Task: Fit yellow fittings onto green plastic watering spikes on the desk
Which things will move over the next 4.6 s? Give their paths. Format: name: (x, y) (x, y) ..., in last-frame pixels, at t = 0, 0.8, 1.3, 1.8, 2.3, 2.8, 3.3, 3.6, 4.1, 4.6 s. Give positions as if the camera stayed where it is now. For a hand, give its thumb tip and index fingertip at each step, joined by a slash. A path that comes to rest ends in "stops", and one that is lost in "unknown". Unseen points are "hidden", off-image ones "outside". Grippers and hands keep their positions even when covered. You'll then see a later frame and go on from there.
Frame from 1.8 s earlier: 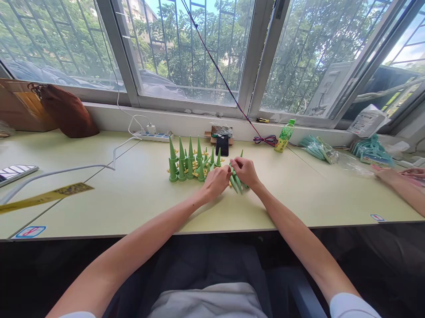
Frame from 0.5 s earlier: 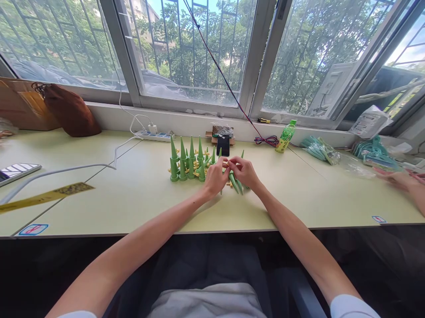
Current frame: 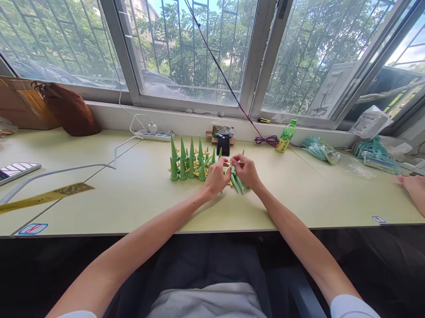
left hand: (231, 168)/(230, 162) (227, 180)/(231, 177) (224, 180)/(231, 175) (226, 174)/(233, 165) (227, 171)/(232, 164) stops

